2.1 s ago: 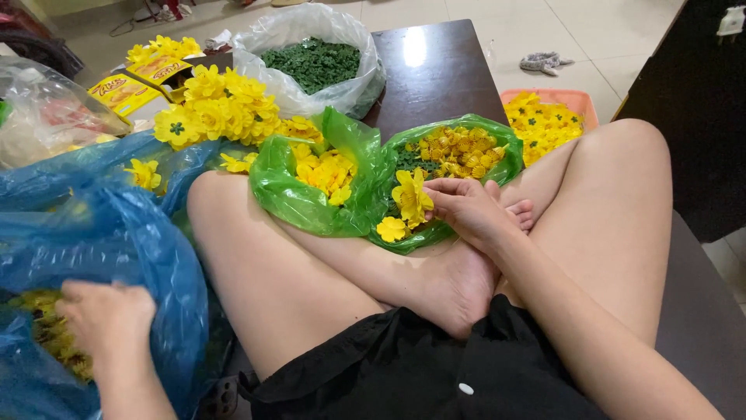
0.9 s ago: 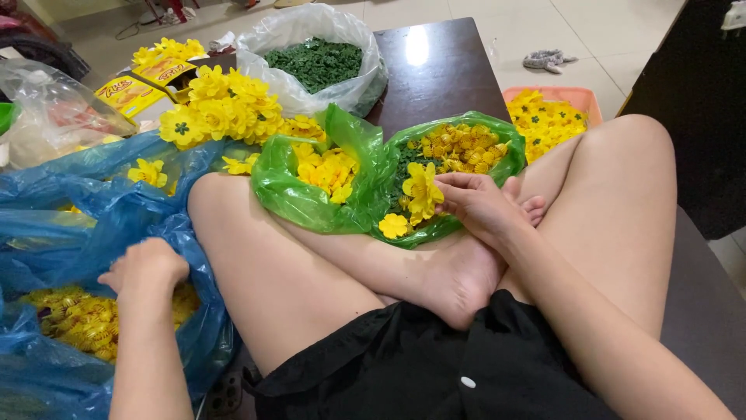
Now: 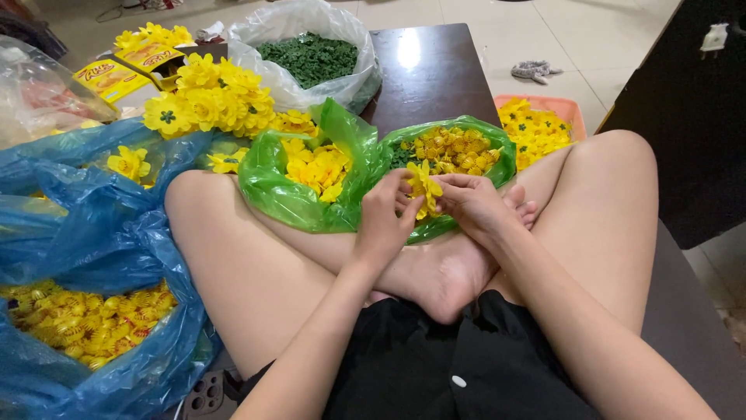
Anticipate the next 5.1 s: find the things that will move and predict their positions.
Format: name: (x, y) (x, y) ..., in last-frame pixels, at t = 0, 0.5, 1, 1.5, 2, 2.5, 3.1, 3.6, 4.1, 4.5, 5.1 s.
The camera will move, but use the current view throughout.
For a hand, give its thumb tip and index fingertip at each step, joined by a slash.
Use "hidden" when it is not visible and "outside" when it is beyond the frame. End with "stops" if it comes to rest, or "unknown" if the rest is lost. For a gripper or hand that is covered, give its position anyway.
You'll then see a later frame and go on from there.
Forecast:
yellow artificial flower: (424, 187) (420, 195) (418, 202) (423, 198) (425, 204) (418, 202) (424, 211) (424, 216) (422, 199) (423, 208) (420, 190)
left hand: (421, 199)/(410, 180) (403, 204)/(408, 184) (412, 209)/(412, 217) (415, 206)/(409, 215) (415, 219)/(417, 222) (416, 214)/(419, 219) (405, 227)/(408, 226) (416, 221)/(413, 237) (415, 206)/(418, 220) (405, 215)/(405, 221) (412, 192)/(421, 205)
right hand: (433, 181)/(430, 181) (431, 195)/(429, 194) (437, 212)/(426, 194) (433, 201)/(433, 189) (435, 215)/(429, 193) (433, 205)/(426, 189) (441, 218)/(431, 206) (452, 228)/(429, 206) (431, 205)/(425, 190) (437, 224)/(425, 198) (437, 194)/(431, 182)

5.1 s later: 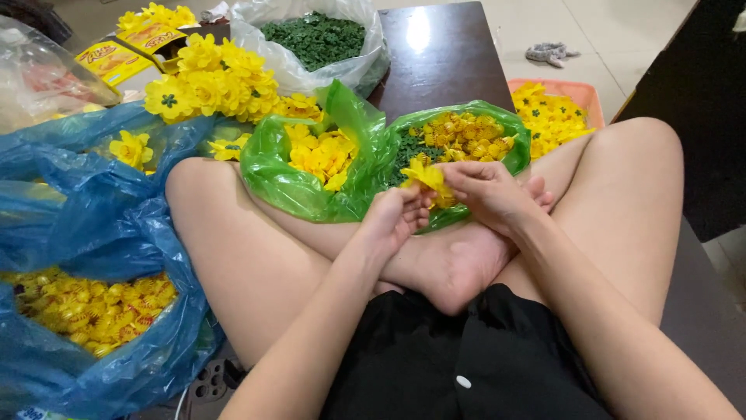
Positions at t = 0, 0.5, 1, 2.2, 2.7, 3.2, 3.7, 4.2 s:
yellow artificial flower: (427, 178) (432, 188) (432, 194) (258, 45) hidden hidden hidden hidden
left hand: (418, 181)/(427, 194) (388, 173)/(396, 189) (408, 188)/(408, 191) (233, 53)/(239, 61) (337, 154)/(343, 149) (382, 192)/(385, 189) (394, 198)/(390, 196) (378, 163)/(388, 182)
right hand: (444, 183)/(437, 170) (436, 193)/(437, 183) (429, 199)/(429, 188) (436, 180)/(423, 181) (416, 190)/(411, 188) (403, 196)/(407, 182) (416, 188)/(424, 170) (428, 176)/(428, 170)

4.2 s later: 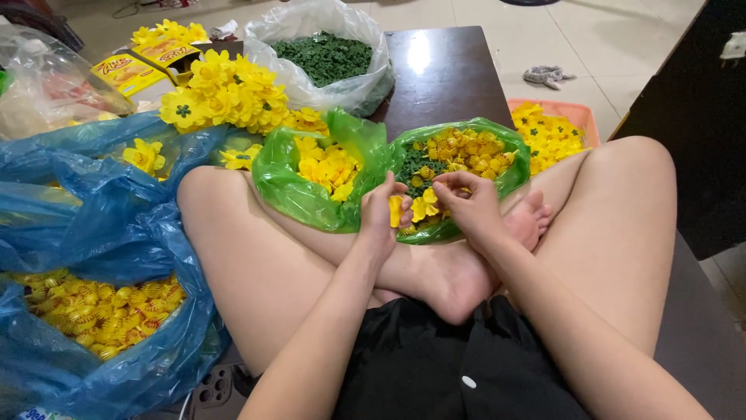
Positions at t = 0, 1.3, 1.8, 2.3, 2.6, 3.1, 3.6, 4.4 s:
layered yellow artificial flower: hidden hidden hidden (427, 198) (427, 199) (448, 196) (434, 177) hidden
yellow fabric petal layers: (395, 211) (406, 205) (409, 208) (416, 214) (416, 216) (426, 195) (408, 190) (419, 195)
left hand: (387, 171)/(397, 189) (392, 169)/(419, 182) (407, 178)/(418, 182) (423, 189)/(425, 185) (420, 192)/(425, 188) (435, 212)/(422, 173) (398, 186)/(401, 189) (410, 190)/(413, 188)
right hand: (436, 185)/(436, 180) (410, 222)/(415, 204) (417, 209)/(416, 201) (421, 206)/(428, 198) (419, 209)/(430, 199) (435, 180)/(441, 188) (436, 187)/(431, 168) (418, 209)/(424, 205)

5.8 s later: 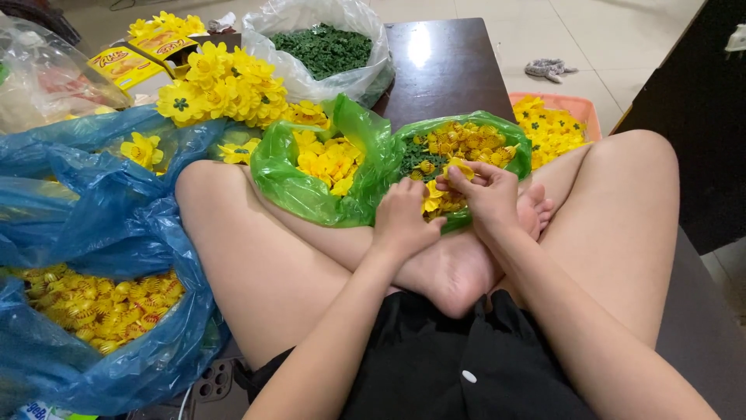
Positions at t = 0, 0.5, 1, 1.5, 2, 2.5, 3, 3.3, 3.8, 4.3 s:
layered yellow artificial flower: (458, 170) (447, 175) (436, 177) (428, 186) (485, 165) (477, 169) (477, 171) (475, 172) (453, 179) (453, 180)
yellow fabric petal layers: (432, 198) (417, 183) (414, 176) (408, 180) (449, 166) (442, 169) (442, 171) (445, 175) (417, 190) (410, 200)
left hand: (442, 220)/(424, 198) (404, 185)/(403, 181) (401, 177)/(406, 179) (397, 177)/(403, 182) (438, 228)/(445, 225) (440, 237)/(434, 237) (427, 214)/(431, 215) (403, 186)/(411, 190) (436, 192)/(412, 179) (421, 198)/(413, 189)
right hand: (452, 168)/(457, 165) (432, 179)/(441, 167) (417, 205)/(428, 167) (415, 209)/(426, 177) (469, 165)/(487, 157) (465, 172)/(481, 163) (464, 173)/(479, 165) (470, 176)/(485, 167) (436, 191)/(450, 177) (429, 198)/(443, 180)

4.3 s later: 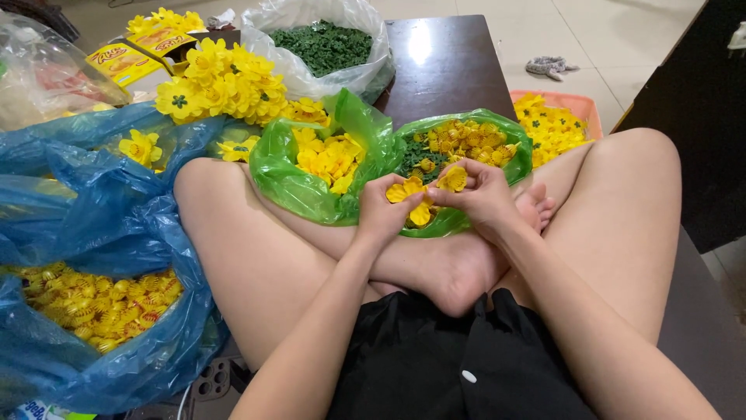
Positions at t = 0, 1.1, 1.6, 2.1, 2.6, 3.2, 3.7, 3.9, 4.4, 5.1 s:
layered yellow artificial flower: (452, 178) (445, 182) (461, 169) (456, 172) (455, 172) (451, 181) (471, 171) (471, 162) (448, 175) (432, 186)
yellow fabric petal layers: (409, 198) (403, 204) (418, 178) (410, 175) (410, 174) (407, 180) (395, 173) (394, 170) (417, 218) (401, 183)
left hand: (420, 197)/(411, 187) (418, 200)/(409, 188) (419, 202)/(437, 198) (430, 180)/(425, 197) (429, 183)/(424, 195) (419, 197)/(419, 200) (396, 186)/(394, 170) (396, 178)/(399, 173) (417, 195)/(412, 177) (397, 181)/(393, 182)
right hand: (428, 196)/(442, 178) (425, 199)/(433, 182) (441, 177)/(454, 165) (448, 170)/(449, 165) (448, 171)/(450, 166) (426, 199)/(440, 176) (460, 185)/(470, 167) (452, 181)/(463, 154) (426, 187)/(443, 170) (418, 195)/(423, 175)

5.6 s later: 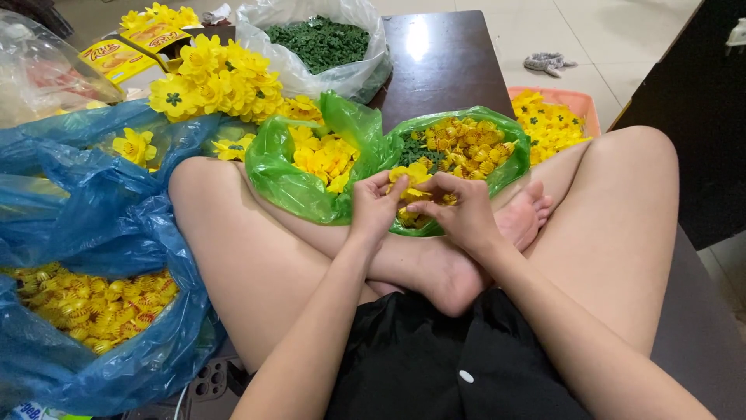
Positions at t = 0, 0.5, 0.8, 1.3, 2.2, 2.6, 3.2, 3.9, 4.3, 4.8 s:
layered yellow artificial flower: (424, 187) (419, 185) (422, 183) (435, 185) (454, 165) (466, 161) (465, 162) (425, 183) stops
left hand: (404, 176)/(402, 170) (406, 179)/(408, 172) (411, 180)/(414, 172) (408, 171)/(406, 172) (419, 191)/(413, 184) (424, 191)/(405, 191) (390, 175)/(375, 169) (407, 177)/(402, 173) (412, 181)/(409, 173) (402, 166)/(413, 176)
right hand: (411, 209)/(418, 191) (412, 204)/(420, 188) (417, 196)/(429, 186) (425, 181)/(432, 171) (442, 170)/(454, 159) (441, 179)/(464, 160) (444, 165)/(465, 151) (412, 201)/(417, 184) (415, 193)/(425, 182) (423, 192)/(443, 156)

